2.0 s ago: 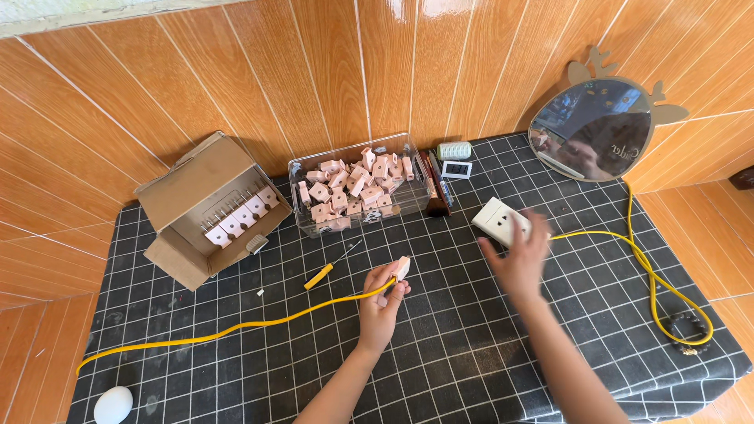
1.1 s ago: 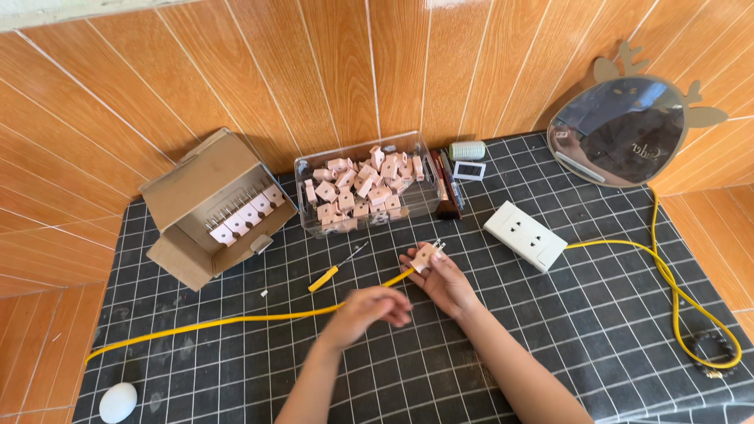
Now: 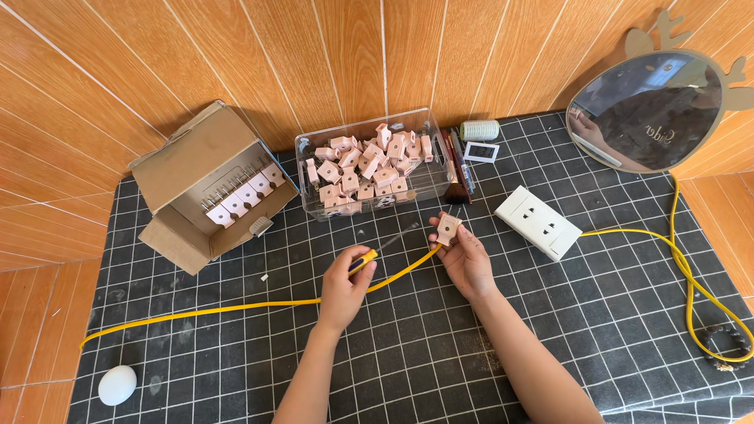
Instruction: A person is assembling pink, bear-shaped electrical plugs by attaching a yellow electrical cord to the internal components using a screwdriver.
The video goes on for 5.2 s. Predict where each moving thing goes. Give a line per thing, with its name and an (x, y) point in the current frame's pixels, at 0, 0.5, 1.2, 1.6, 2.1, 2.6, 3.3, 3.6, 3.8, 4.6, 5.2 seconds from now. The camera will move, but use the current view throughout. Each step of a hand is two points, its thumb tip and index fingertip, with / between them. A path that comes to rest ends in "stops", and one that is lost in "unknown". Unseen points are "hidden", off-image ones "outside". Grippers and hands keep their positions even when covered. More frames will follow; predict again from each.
yellow-handled screwdriver: (372, 254) (387, 263) (396, 271) (397, 269) (389, 264) (388, 263) (387, 265) stops
pink plug shell half: (448, 228) (444, 233) (445, 236) (443, 237) (439, 236) (440, 240) stops
left hand: (371, 261)/(368, 251) (385, 271)/(384, 257) (393, 277)/(395, 267) (393, 278)/(394, 266) (386, 271)/(388, 259) (379, 265)/(385, 258) (377, 266)/(386, 261) (383, 270)/(384, 253) (371, 263)/(381, 258) (376, 268)/(383, 255) (379, 266)/(385, 265)
right hand: (460, 227)/(441, 213) (457, 229)/(436, 216) (457, 233)/(434, 220) (455, 235)/(432, 221) (445, 239)/(433, 222) (438, 242)/(433, 226) (434, 247)/(434, 227) (433, 246)/(435, 228) (431, 248)/(431, 229) stops

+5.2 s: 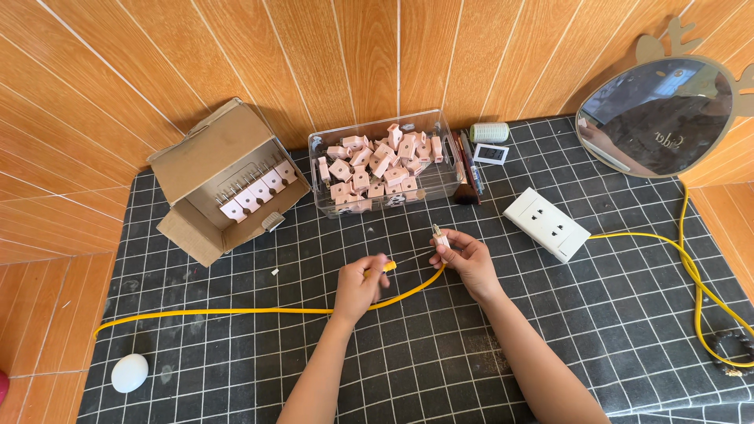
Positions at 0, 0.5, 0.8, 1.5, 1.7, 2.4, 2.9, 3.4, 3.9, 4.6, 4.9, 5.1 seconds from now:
pink plug shell half: (443, 241) (446, 240) (447, 239) (448, 240) (447, 240) (448, 240) (453, 240) (465, 241) (469, 238) (489, 226) (487, 223) (473, 230)
left hand: (388, 262)/(394, 261) (392, 269)/(394, 255) (386, 257)/(395, 262) (390, 262)/(397, 255) (392, 263)/(398, 262) (390, 264)/(396, 256) (388, 262)/(396, 259) (391, 267)/(392, 256) (384, 263)/(385, 247) (388, 265)/(390, 251) stops
right hand: (436, 247)/(436, 232) (438, 245)/(438, 232) (439, 244)/(439, 231) (439, 244)/(440, 231) (438, 244)/(439, 231) (439, 244)/(440, 231) (438, 245)/(439, 231) (441, 241)/(444, 228) (453, 237)/(453, 223) (480, 230)/(481, 211) (483, 228)/(486, 207) (487, 231)/(490, 207)

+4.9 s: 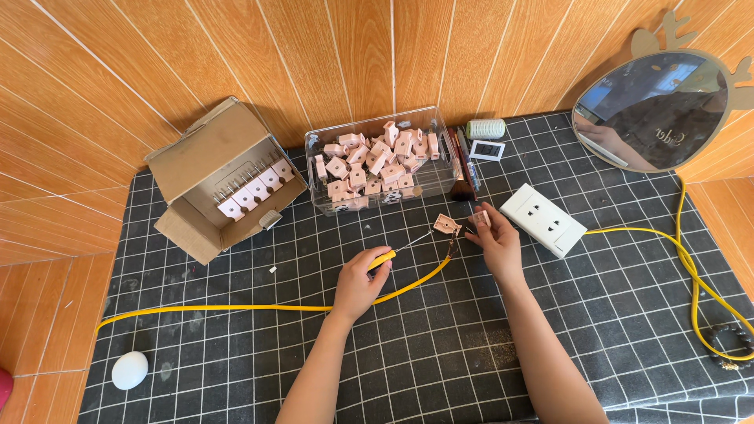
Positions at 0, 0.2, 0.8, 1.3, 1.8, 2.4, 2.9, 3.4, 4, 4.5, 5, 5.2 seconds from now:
pink plug shell half: (484, 219) (470, 225) (469, 222) stops
left hand: (388, 262)/(390, 247) (387, 262)/(389, 248) (396, 269)/(401, 256) (390, 264)/(394, 251) (390, 264)/(393, 250) (394, 271)/(400, 257) (394, 271)/(401, 257) (389, 260)/(396, 259) (398, 266)/(400, 257) (399, 266)/(400, 253) (392, 259)/(399, 259) (394, 260)/(395, 262)
right hand: (480, 224)/(483, 203) (484, 227)/(486, 202) (441, 247)/(437, 234) (463, 235)/(460, 228) (467, 226)/(462, 219) (455, 244)/(448, 235) (453, 245)/(448, 236) stops

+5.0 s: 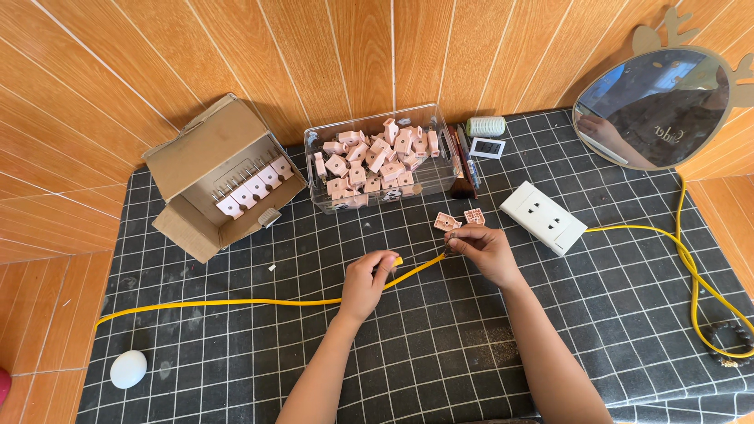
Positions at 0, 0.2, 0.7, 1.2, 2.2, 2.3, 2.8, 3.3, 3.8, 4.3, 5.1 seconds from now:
yellow-handled screwdriver: (398, 260) (397, 261) (405, 279) (406, 276) (430, 309) (444, 329) (420, 286) (403, 281) (398, 274) (398, 274) (389, 269)
loose yellow electrical cord: (276, 302) (276, 302) (276, 302) (275, 305) (278, 317) (281, 325) (266, 338) stops
pink plug shell half: (474, 217) (474, 217) (474, 217) (474, 217) (474, 217) (474, 217) (474, 217) (474, 217) (474, 217) (476, 217) (420, 261)
small metal plug prong: (449, 240) (448, 240) (448, 242) (446, 245) (456, 234) (457, 233) (451, 238) (420, 264) (420, 267) (421, 266) (408, 260)
left hand: (392, 256)/(398, 256) (394, 257)/(395, 259) (406, 283)/(405, 274) (404, 282)/(405, 273) (429, 317)/(433, 308) (443, 335)/(445, 330) (431, 291)/(429, 292) (412, 271)/(420, 258) (408, 266)/(413, 265) (408, 266)/(410, 265) (402, 260)/(405, 257)
right hand: (448, 242)/(445, 236) (448, 242)/(445, 236) (450, 239)/(445, 235) (447, 242)/(440, 242) (460, 233)/(453, 230) (461, 232)/(455, 229) (453, 237)/(449, 231) (424, 266)/(421, 257) (445, 237)/(444, 233) (474, 222)/(482, 217) (419, 266)/(413, 255)

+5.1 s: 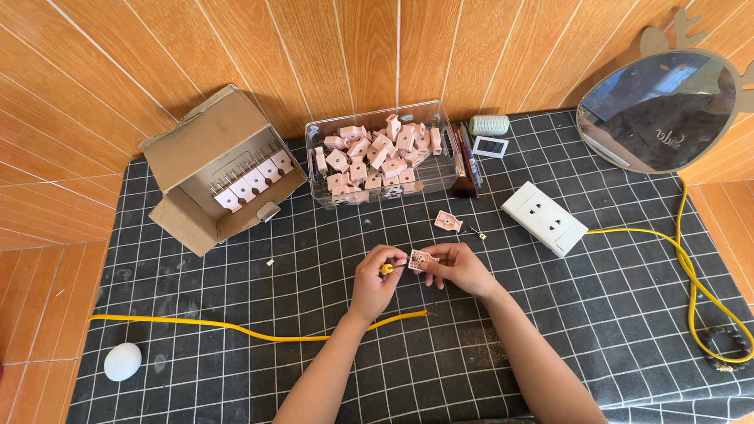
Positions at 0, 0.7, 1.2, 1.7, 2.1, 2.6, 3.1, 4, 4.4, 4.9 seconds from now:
yellow-handled screwdriver: (389, 269) (393, 270) (393, 261) (404, 256) stops
pink plug shell half: (421, 260) (420, 262) (428, 250) (457, 223) (456, 223) (453, 224) (454, 226) stops
small metal plug prong: (409, 259) (410, 261) (418, 243) hidden hidden hidden hidden hidden hidden hidden
left hand: (402, 259)/(406, 257) (407, 261)/(408, 258) (405, 263)/(401, 249) (405, 261)/(407, 248) (398, 261)/(401, 256) (401, 267)/(406, 254) (404, 263)/(412, 252) (398, 257)/(398, 241) (400, 258)/(400, 243) (397, 258)/(400, 246)
right hand: (420, 265)/(413, 254) (417, 268)/(413, 259) (427, 255)/(424, 245) (453, 227)/(455, 219) (452, 227)/(455, 218) (449, 229)/(452, 219) (448, 231)/(454, 221) stops

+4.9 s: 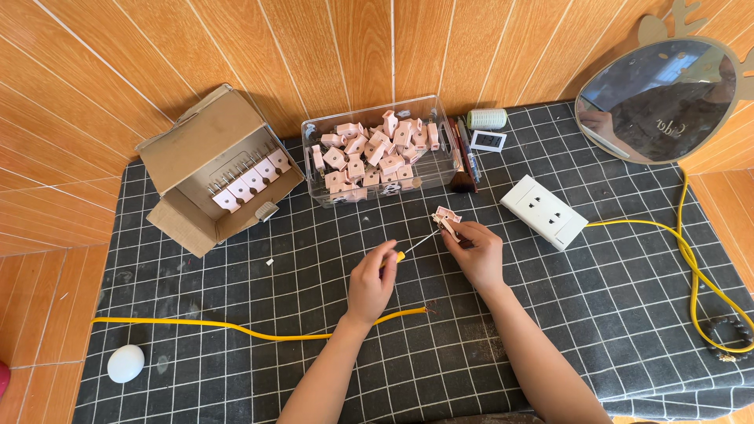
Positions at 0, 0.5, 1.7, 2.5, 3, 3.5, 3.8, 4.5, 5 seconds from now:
yellow-handled screwdriver: (402, 256) (403, 253) (398, 256) (399, 259) (395, 258) (401, 301) (404, 302) (405, 298) (395, 287)
pink plug shell half: (450, 227) (451, 226) (457, 227) (489, 219) (489, 216) (440, 247) (437, 252) (436, 251) (432, 258)
left hand: (395, 256)/(398, 245) (397, 258)/(403, 248) (394, 256)/(398, 249) (394, 257)/(399, 252) (400, 259)/(397, 250) (409, 267)/(419, 253) (410, 270)/(420, 256) (412, 270)/(418, 264) (404, 261)/(405, 255)
right hand: (444, 233)/(447, 221) (445, 233)/(449, 222) (462, 223)/(450, 224) (492, 217)/(485, 219) (493, 214)/(483, 214) (441, 242)/(430, 248) (436, 245)/(427, 252) (435, 245)/(426, 252) (432, 254)/(423, 259)

